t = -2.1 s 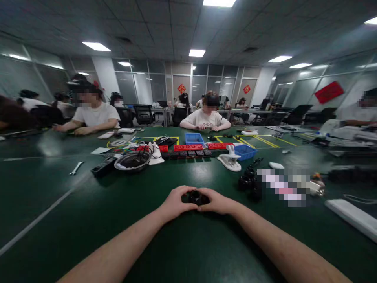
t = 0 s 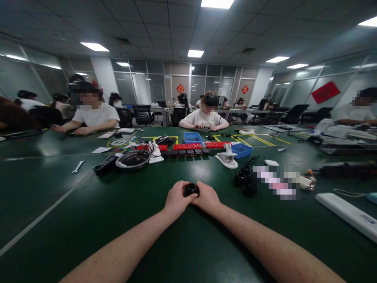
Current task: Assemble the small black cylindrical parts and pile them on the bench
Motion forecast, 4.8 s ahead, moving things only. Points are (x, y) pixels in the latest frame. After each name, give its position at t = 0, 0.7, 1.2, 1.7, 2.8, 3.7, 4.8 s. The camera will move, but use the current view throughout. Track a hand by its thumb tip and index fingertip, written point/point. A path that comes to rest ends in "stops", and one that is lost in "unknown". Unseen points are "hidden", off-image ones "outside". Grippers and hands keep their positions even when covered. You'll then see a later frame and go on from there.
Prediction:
right hand: (190, 198)/(196, 192) (196, 202)/(192, 194) stops

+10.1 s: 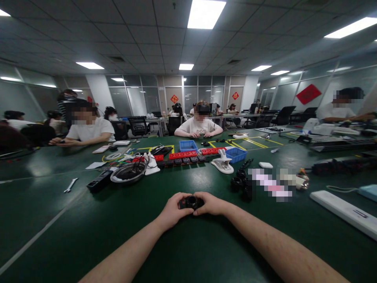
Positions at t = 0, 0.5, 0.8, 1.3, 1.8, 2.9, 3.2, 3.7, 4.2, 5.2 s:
left hand: (192, 210)/(193, 197) (192, 207)/(190, 198) (192, 208)/(192, 196) (194, 209)/(192, 196) (193, 211)/(193, 196) (191, 210)/(193, 197) (192, 210)/(192, 197) (192, 211)/(192, 196) (193, 214)/(190, 204) (188, 207)/(184, 199)
right hand: (195, 216)/(194, 205) (188, 212)/(195, 202) (189, 218)/(188, 200) (192, 212)/(188, 199) (191, 212)/(188, 201) (196, 213)/(189, 205) (196, 213)/(190, 205) (197, 211)/(189, 201) (192, 205)/(190, 191) (196, 209)/(193, 193)

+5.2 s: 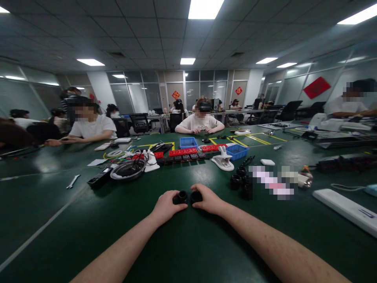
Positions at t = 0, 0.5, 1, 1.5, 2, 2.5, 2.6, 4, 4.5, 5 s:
black threaded cylindrical fitting body: (181, 197) (90, 204) (79, 207) (67, 210) stops
black ring nut: (196, 197) (196, 198) (195, 198) (194, 198) (189, 202) (140, 196) (125, 199) (57, 209) (59, 209) (62, 210)
left hand: (186, 204)/(182, 196) (98, 202)/(87, 207) unknown
right hand: (194, 206)/(191, 190) (194, 207)/(191, 192) (193, 206)/(190, 194) (192, 206)/(189, 193) (197, 188)/(195, 178) (194, 192)/(192, 182) (193, 192)/(192, 183) (193, 193)/(191, 184) (193, 191)/(191, 182) (240, 158)/(243, 159)

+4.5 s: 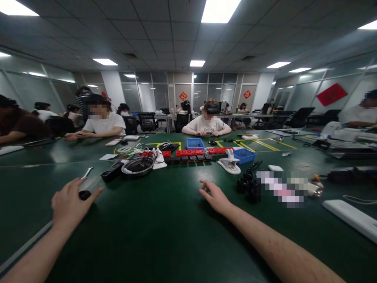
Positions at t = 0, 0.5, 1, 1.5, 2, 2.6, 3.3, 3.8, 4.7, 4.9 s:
black cylindrical fitting with nut: hidden hidden (228, 175) (198, 199) (197, 200) (196, 197) (197, 199) (198, 198) (199, 202) (200, 203)
left hand: (101, 187)/(87, 179) (206, 211)/(207, 194) (205, 205)/(206, 192) (199, 207)/(195, 188) (199, 207)/(200, 195) (198, 203)/(195, 196) (199, 205)/(200, 194) (201, 203)/(197, 195) (201, 211)/(202, 199) (202, 213)/(202, 201)
right hand: (201, 190)/(199, 182) (248, 162)/(251, 164) (227, 174)/(228, 173) (204, 205)/(195, 187) (202, 210)/(199, 203) (195, 208)/(200, 195) (204, 210)/(198, 201) (196, 208)/(203, 201) (206, 214)/(200, 205) (205, 217)/(204, 205)

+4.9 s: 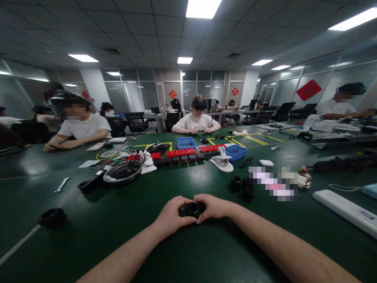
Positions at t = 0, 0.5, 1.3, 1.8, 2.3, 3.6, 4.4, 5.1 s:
left hand: (195, 221)/(195, 207) (193, 215)/(189, 205) (194, 218)/(191, 206) (193, 211)/(188, 204) (193, 216)/(193, 205) (192, 218)/(195, 202) (194, 213)/(189, 204) (192, 217)/(193, 202)
right hand: (198, 225)/(197, 210) (188, 224)/(189, 205) (194, 225)/(196, 210) (188, 216)/(193, 203) (198, 221)/(189, 212) (199, 220)/(190, 210) (187, 216)/(194, 205) (197, 220)/(191, 211)

